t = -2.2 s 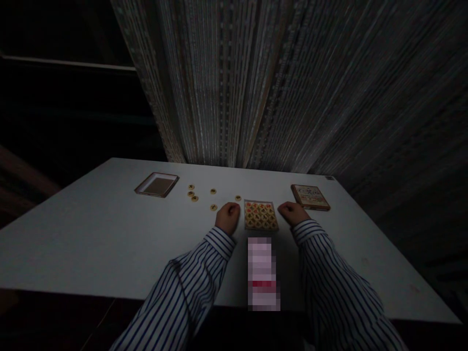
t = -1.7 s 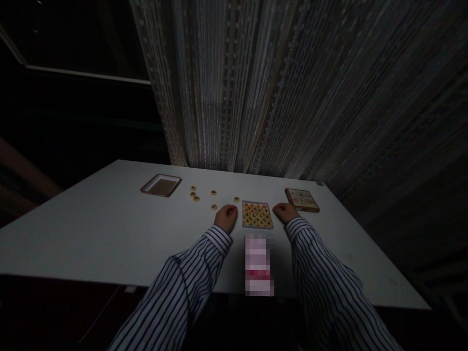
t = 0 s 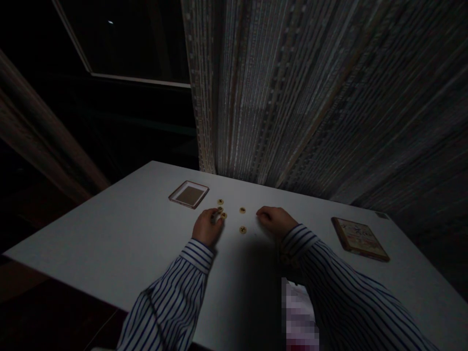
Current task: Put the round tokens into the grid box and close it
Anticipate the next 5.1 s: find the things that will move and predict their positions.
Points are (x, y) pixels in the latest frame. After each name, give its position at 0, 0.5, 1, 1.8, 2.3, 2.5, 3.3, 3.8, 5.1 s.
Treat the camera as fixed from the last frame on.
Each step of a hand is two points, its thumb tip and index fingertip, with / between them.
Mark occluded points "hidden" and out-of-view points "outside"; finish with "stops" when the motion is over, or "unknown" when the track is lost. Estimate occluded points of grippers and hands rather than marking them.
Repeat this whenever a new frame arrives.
round wooden token: (224, 215) (223, 216) (224, 216) (226, 213) (226, 213) (228, 215) (250, 224) (267, 229) (287, 233)
left hand: (221, 218)/(219, 211) (224, 219)/(222, 209) (225, 218)/(224, 212) (226, 216)/(224, 208) (227, 217)/(225, 210) (229, 218)/(226, 210) (250, 228)/(249, 216) (268, 233)/(266, 223) (285, 232)/(286, 228)
right hand: (261, 217)/(256, 217) (241, 216)/(238, 219) (234, 218)/(230, 217) (240, 216)/(236, 216) (251, 216)/(245, 212) (255, 216)/(250, 212) (269, 223)/(261, 219) (274, 231)/(268, 226) (292, 232)/(286, 231)

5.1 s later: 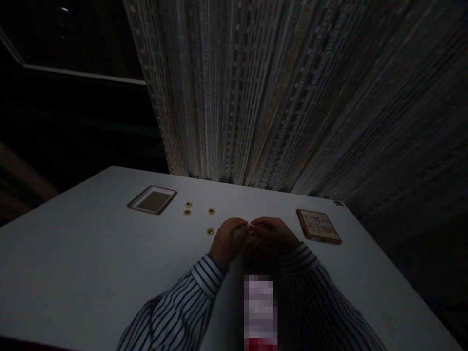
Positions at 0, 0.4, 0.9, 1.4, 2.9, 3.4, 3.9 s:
right hand: (253, 228)/(249, 227) (255, 226)/(250, 226) (253, 229)/(250, 229) (254, 229)/(250, 227) (255, 234)/(252, 227) (261, 238)/(256, 230) (259, 239)/(257, 234)

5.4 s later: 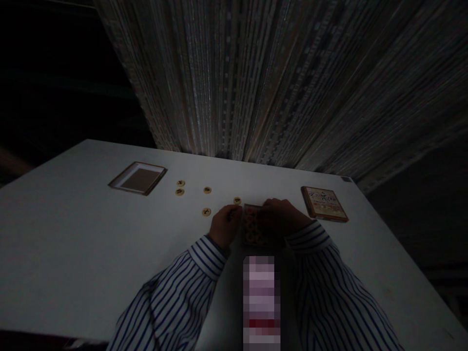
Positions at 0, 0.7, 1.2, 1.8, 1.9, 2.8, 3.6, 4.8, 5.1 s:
left hand: (240, 211)/(241, 210) (240, 211)/(241, 209) (240, 211)/(242, 210) (240, 211)/(242, 210) (240, 211)/(242, 210) (239, 211)/(241, 210) (244, 223)/(244, 215) (236, 222)/(238, 221) (235, 221)/(237, 221)
right hand: (263, 220)/(260, 217) (263, 220)/(259, 217) (262, 220)/(259, 217) (268, 214)/(264, 213) (269, 215)/(264, 213) (281, 212)/(277, 205) (282, 223)/(274, 216) (282, 221)/(277, 219) (285, 220)/(279, 219)

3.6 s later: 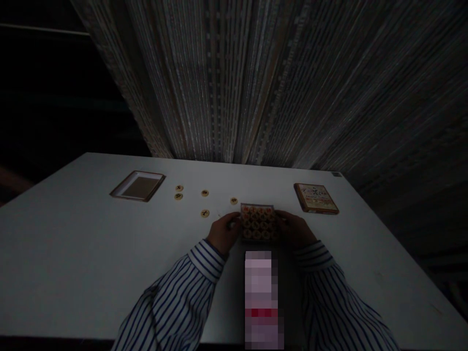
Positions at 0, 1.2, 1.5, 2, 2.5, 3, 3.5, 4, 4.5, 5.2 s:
round wooden token: (234, 201) (234, 201) (234, 201) (234, 201) (234, 201) (234, 201) (234, 201) (234, 201) (235, 197) (237, 192)
left hand: (240, 222)/(241, 214) (233, 221)/(235, 219) (231, 220)/(233, 220) (228, 223)/(230, 224) (228, 225)/(229, 224) (228, 224)/(229, 224) (230, 203)/(232, 199) (231, 197)/(234, 190) unknown
right hand: (276, 219)/(269, 213) (276, 217)/(272, 216) (279, 215)/(274, 215) (277, 215)/(274, 214) (278, 215)/(274, 214) (277, 215)/(273, 213) (272, 193)/(267, 190) (263, 187)/(259, 185) (260, 191)/(256, 190) (260, 192)/(256, 190)

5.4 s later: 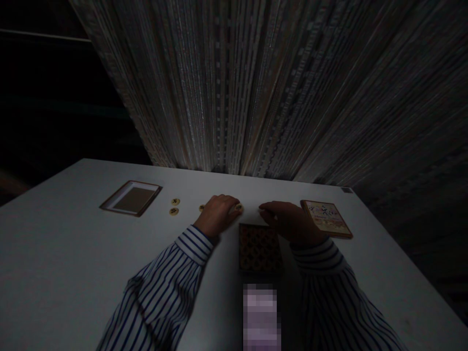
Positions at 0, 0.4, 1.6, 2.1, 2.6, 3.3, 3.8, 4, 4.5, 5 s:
round wooden token: (239, 209) (246, 209) (256, 212) (251, 221) (242, 224) hidden hidden hidden hidden hidden
left hand: (240, 211)/(240, 205) (246, 212)/(245, 206) (252, 211)/(256, 209) (248, 219)/(249, 217) (239, 222)/(240, 219) (239, 227)/(241, 224) (239, 229)/(241, 227) (239, 229)/(241, 226) (236, 227)/(237, 226) (235, 229)/(237, 227)
right hand: (263, 213)/(259, 210) (260, 209)/(255, 207) (261, 210)/(256, 210) (256, 217)/(250, 218) (251, 228)/(246, 222) (245, 232)/(242, 227) (246, 234)/(244, 229) (246, 235)/(244, 228) (248, 236)/(246, 229) (247, 238)/(246, 233)

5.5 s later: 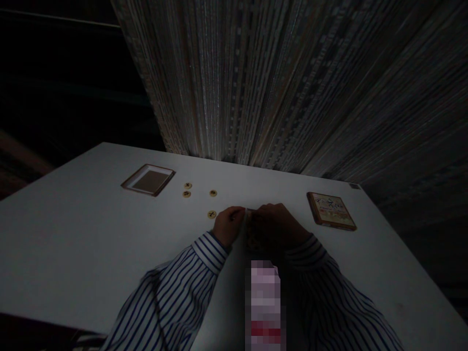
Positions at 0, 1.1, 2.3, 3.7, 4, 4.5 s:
left hand: (243, 212)/(247, 211) (243, 213)/(246, 211) (244, 213)/(246, 212) (244, 212)/(246, 211) (244, 213)/(247, 212) (246, 222)/(246, 216)
right hand: (255, 221)/(255, 220) (254, 222)/(252, 221) (256, 223)/(252, 221) (259, 219)/(255, 217) (269, 210)/(264, 206) (286, 226)/(281, 220)

